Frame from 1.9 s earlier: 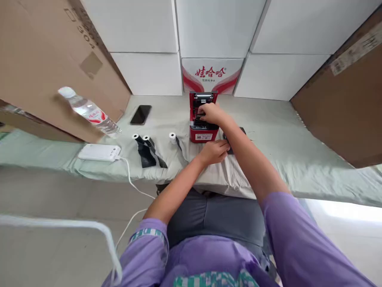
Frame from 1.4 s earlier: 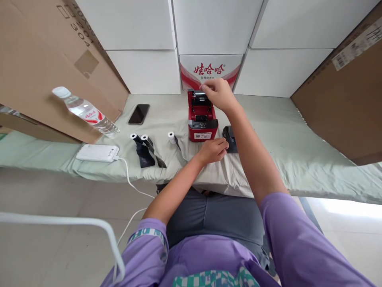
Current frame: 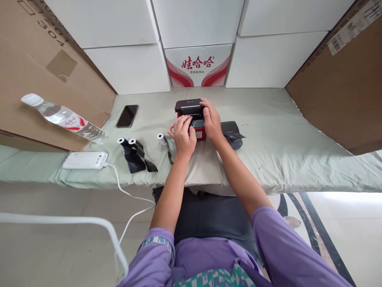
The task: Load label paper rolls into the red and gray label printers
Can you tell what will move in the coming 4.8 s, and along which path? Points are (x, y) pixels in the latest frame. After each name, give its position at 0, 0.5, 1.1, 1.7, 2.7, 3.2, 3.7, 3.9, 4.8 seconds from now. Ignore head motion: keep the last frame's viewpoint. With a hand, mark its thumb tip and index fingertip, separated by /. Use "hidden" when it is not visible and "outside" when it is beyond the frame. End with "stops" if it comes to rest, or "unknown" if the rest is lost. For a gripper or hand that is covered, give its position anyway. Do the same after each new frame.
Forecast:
left hand: (190, 127)/(193, 118) (187, 124)/(186, 114) (186, 125)/(182, 114) (185, 125)/(181, 115) (180, 125)/(174, 117) (177, 125)/(172, 117) (196, 136)/(192, 131) (212, 142)/(211, 138) (228, 155)/(226, 121)
right hand: (204, 105)/(195, 103) (206, 108)/(198, 105) (204, 113)/(207, 105) (209, 114)/(206, 109) (193, 122)/(202, 109) (202, 118)/(205, 110) (173, 201)/(161, 194) (189, 239)/(183, 239) (186, 215)/(182, 216)

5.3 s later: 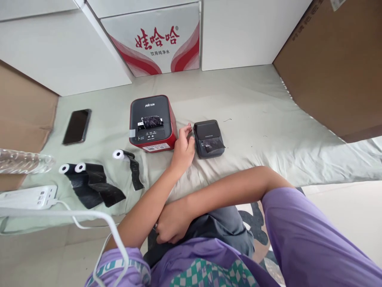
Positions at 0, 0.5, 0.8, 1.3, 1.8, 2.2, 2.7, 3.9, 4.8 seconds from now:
left hand: (193, 136)/(193, 126) (191, 138)/(196, 134) (191, 137)/(194, 138) (191, 138)/(194, 135) (192, 140)/(194, 139) (191, 147)/(196, 140) (190, 146)/(197, 138) (197, 136)/(196, 116) (206, 131)/(207, 126)
right hand: (168, 240)/(167, 239) (168, 238)/(167, 238) (168, 238)/(169, 238) (165, 243)/(168, 245) (235, 108)/(224, 106) (221, 118)/(215, 107) (223, 113)/(216, 109) (230, 116)/(218, 113) (242, 105)/(231, 106)

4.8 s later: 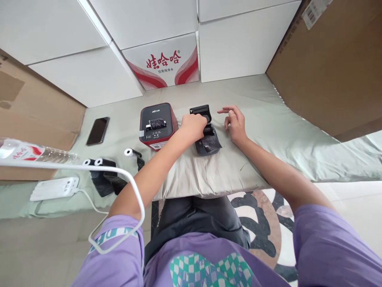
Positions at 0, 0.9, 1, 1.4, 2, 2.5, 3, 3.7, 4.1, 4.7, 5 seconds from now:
black label paper roll: (91, 164) (91, 164) (91, 164) (91, 164) (59, 139) (166, 120) (191, 126) (198, 139) (193, 135) (196, 127) (200, 127)
black label paper roll: (207, 129) (107, 149) (110, 151) (123, 158) stops
left hand: (202, 133)/(204, 129) (111, 147)/(105, 146) (118, 151)/(110, 149) (100, 151)/(91, 147) (69, 149)/(49, 141) (158, 121)/(178, 128) (203, 131)/(203, 130) (207, 142)/(202, 131) (203, 139)/(200, 125) (201, 134)/(196, 119) (201, 131)/(201, 120)
right hand: (230, 109)/(223, 111) (232, 108)/(227, 109) (232, 108)/(228, 109) (233, 109)/(227, 108) (232, 109)/(227, 108) (230, 106)/(227, 109) (230, 105)/(227, 109) (230, 105)/(226, 109) (229, 106)/(221, 116) (226, 108)/(220, 120) (227, 108)/(220, 120)

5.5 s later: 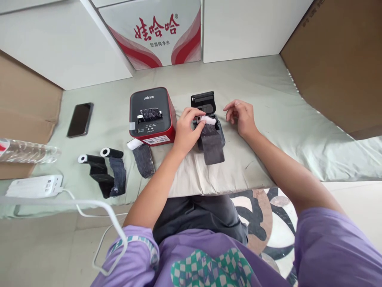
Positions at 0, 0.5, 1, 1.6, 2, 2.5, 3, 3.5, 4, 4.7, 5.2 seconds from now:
left hand: (206, 119)/(205, 116) (203, 116)/(200, 117) (199, 119)/(202, 118) (204, 123)/(205, 112) (198, 122)/(196, 112) (202, 126)/(199, 111) (173, 146)/(184, 149) (136, 128)/(129, 129) (136, 129)/(122, 134) stops
right hand: (236, 97)/(226, 112) (233, 98)/(224, 112) (231, 101)/(224, 114) (229, 106)/(221, 96) (217, 118)/(213, 107) (214, 127)/(207, 112) (217, 117)/(211, 105) stops

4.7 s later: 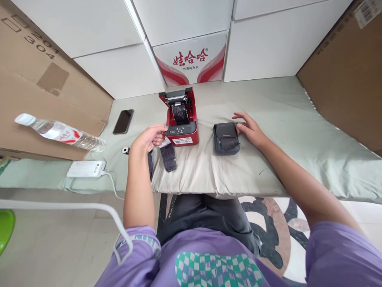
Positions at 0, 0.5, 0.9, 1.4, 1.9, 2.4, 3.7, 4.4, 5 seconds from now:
black label paper roll: (165, 143) (165, 143) (165, 143) (165, 143) (165, 143) (165, 143) (149, 122) (157, 112) (161, 106)
black label paper roll: (180, 114) (180, 114) (180, 114) (181, 115) (179, 117) (149, 141) (155, 147) stops
left hand: (169, 131)/(158, 131) (170, 131)/(159, 132) (173, 116)/(173, 117) (177, 121)/(183, 121) (175, 119)/(178, 113) (151, 143)/(152, 140) (153, 129)/(152, 119) (169, 122)/(161, 107) (162, 115)/(167, 99)

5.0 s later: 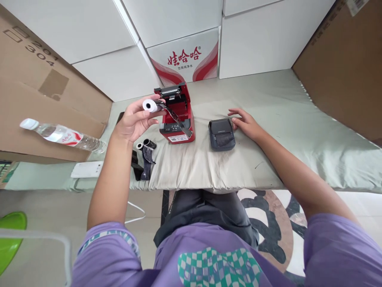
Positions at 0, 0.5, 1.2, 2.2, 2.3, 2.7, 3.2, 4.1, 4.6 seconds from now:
black label paper roll: (153, 105) (158, 111) (175, 122) (178, 118) hidden hidden hidden hidden hidden
left hand: (154, 113)/(160, 99) (159, 105)/(159, 116) (185, 111)/(175, 114) (173, 100)/(176, 108) (172, 104)/(173, 117) (181, 102)/(174, 120) (197, 117)/(197, 111) (207, 147)/(212, 135) (205, 145)/(209, 132)

